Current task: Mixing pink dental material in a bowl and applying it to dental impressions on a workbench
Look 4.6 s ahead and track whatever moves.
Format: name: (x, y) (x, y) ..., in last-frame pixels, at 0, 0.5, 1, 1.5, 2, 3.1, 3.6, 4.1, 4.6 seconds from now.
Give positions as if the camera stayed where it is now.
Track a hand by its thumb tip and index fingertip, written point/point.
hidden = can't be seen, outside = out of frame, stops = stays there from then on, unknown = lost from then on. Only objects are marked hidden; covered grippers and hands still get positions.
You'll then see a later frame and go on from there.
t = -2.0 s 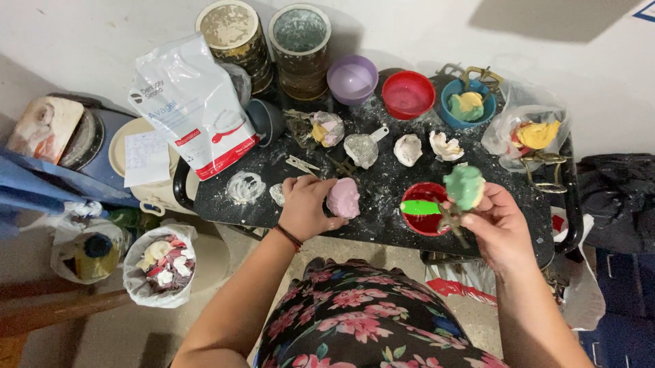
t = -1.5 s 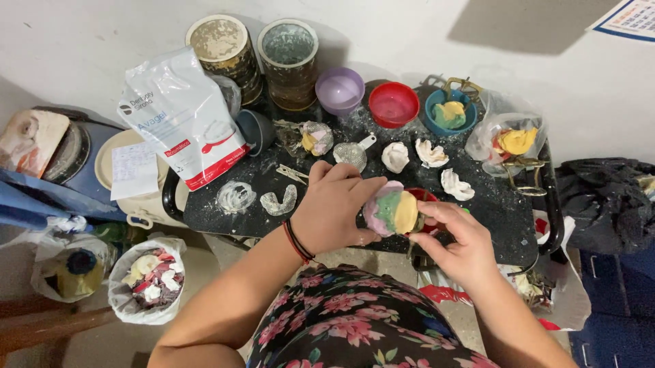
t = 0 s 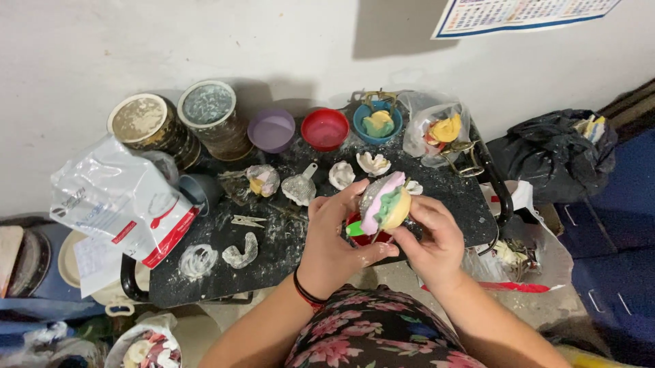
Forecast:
metal impression tray with pink material: (378, 201) (384, 204) (431, 185) (417, 184) (408, 165) (413, 181) (424, 182) (426, 163) (434, 173)
green and yellow dental model on metal articulator: (394, 208) (399, 213) (394, 206) (427, 204) (413, 182) (420, 195) (429, 199) (434, 175) (444, 186)
left hand: (396, 248)/(364, 181) (408, 261)/(372, 187) (393, 218)/(384, 217) (389, 207)/(374, 199) (385, 195)/(365, 185) (393, 200)/(375, 193) (397, 202)/(381, 190) (394, 194)/(378, 184) (397, 201)/(383, 191)
right hand: (389, 228)/(409, 206) (392, 230)/(416, 210) (400, 216)/(440, 192) (392, 222)/(428, 196) (478, 234)/(526, 177) (473, 242)/(566, 193) (428, 271)/(511, 202) (389, 262)/(410, 222) (412, 239)/(412, 208)

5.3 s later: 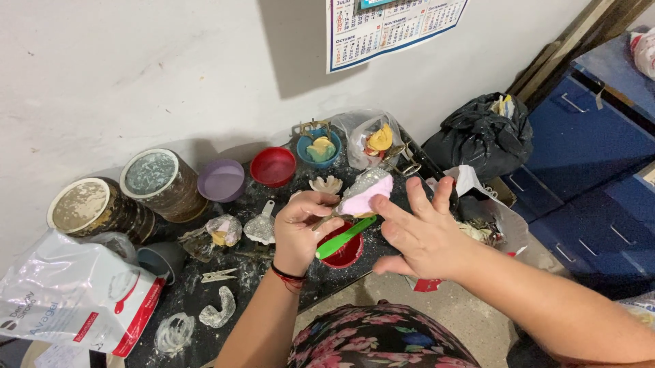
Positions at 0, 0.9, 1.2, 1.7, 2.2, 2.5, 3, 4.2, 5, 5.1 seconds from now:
metal impression tray with pink material: (366, 191) (355, 195) (335, 188) (326, 165) (317, 200) (325, 234) (317, 238) (346, 234) (351, 231) (352, 229)
green and yellow dental model on metal articulator: (361, 214) (362, 212) (344, 205) (320, 196) (274, 203) (293, 219) (304, 222) (321, 204) stops
left hand: (345, 221)/(330, 211) (338, 225)/(320, 218) (330, 223)/(309, 217) (295, 203)/(297, 204) (295, 230)/(295, 234) (293, 239)/(296, 253) (303, 245)/(300, 258) (328, 243)/(313, 243) (328, 237)/(312, 244) (328, 236)/(313, 243)
right hand: (374, 273)/(379, 224) (419, 291)/(452, 209) (444, 253)/(475, 176) (432, 233)/(452, 174) (426, 217)/(433, 168) (364, 225)/(364, 160) (334, 254)/(300, 193) (364, 258)/(345, 219) (370, 256)/(359, 217) (376, 254)/(370, 216)

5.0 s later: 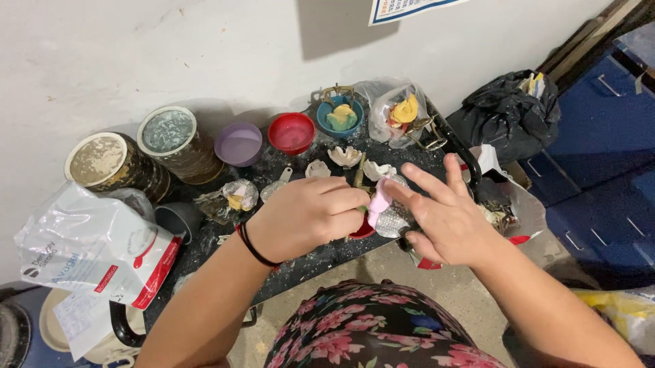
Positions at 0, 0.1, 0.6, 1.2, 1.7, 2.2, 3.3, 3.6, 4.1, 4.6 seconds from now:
metal impression tray with pink material: (390, 208) (391, 205) (373, 186) (441, 207) (428, 180) (422, 181) stops
green and yellow dental model on metal articulator: (359, 178) (359, 177) hidden hidden hidden (417, 204) stops
left hand: (364, 212)/(346, 218) (363, 210)/(346, 217) (342, 211)/(338, 215) (426, 234)/(421, 239) (425, 206)/(425, 209) (414, 244)/(412, 246) (373, 234)/(361, 182) (374, 235)/(360, 179) (376, 232)/(360, 180) (304, 211)/(320, 188)
right hand: (406, 234)/(403, 193) (412, 232)/(417, 193) (486, 201)/(526, 144) (526, 262)/(537, 234) (544, 258)/(540, 226) (483, 238)/(472, 219) (414, 256)/(410, 258) (392, 257)/(390, 246) (420, 255)/(406, 244) (401, 231)/(395, 180)

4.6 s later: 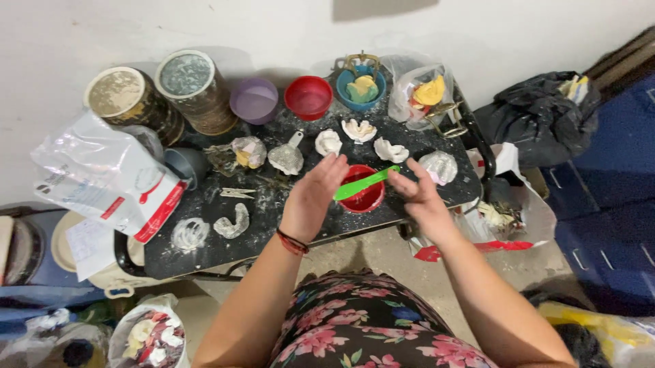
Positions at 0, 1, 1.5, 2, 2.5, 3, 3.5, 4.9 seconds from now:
green spatula: (366, 182) (375, 194) (410, 219) (388, 201) (410, 198) (393, 195) (393, 189) (393, 199)
left hand: (313, 174)/(333, 154) (379, 207)/(373, 154) (379, 206)/(371, 154) (380, 206)/(377, 154) (385, 209)/(390, 178) (354, 198)/(368, 173) (342, 190)/(355, 162) (380, 208)/(367, 154)
right hand: (406, 212)/(410, 160) (393, 213)/(381, 194) (442, 246)/(429, 224) (394, 204)/(395, 213) (423, 218)/(413, 212) (408, 211)/(397, 211) (406, 215)/(397, 207) (402, 226)/(407, 219)

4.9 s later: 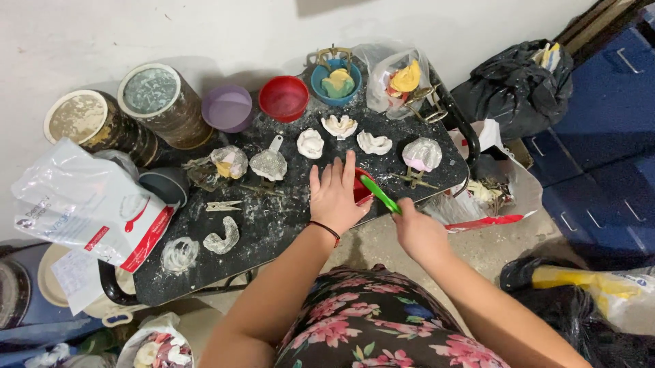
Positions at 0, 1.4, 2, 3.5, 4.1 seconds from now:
red mixing bowl: (359, 187) (553, 207) (633, 161) outside outside
green spatula: (381, 195) (488, 237) (541, 193) (598, 174) (633, 168)
left hand: (369, 204)/(349, 152) (455, 170)/(480, 176) (548, 170)/(550, 168) (632, 139)/(622, 134) outside
right hand: (393, 220)/(398, 211) (516, 243)/(503, 235) (578, 218)/(564, 205) (624, 204)/(616, 191) outside

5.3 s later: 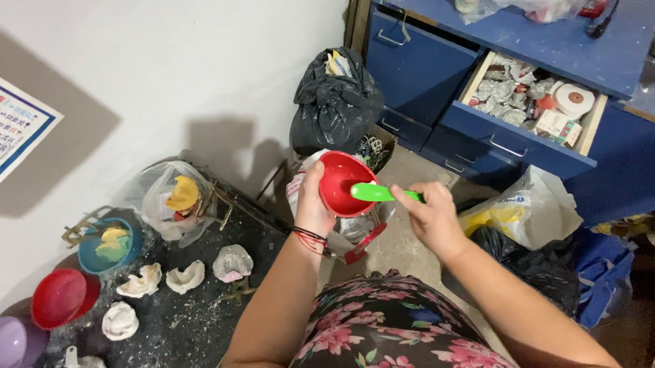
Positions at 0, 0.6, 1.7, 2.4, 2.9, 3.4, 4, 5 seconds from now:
red mixing bowl: (345, 184) (339, 153) (265, 277) outside outside stops
green spatula: (385, 193) (369, 176) (313, 265) outside (172, 335) (177, 346) (190, 348) (190, 348)
left hand: (323, 160)/(330, 159) (351, 160)/(343, 135) (235, 291)/(230, 267) outside outside outside outside outside
right hand: (413, 202)/(393, 192) (386, 181)/(378, 171) (285, 304)/(287, 287) outside (185, 356)/(178, 331) (187, 347)/(188, 346) outside outside

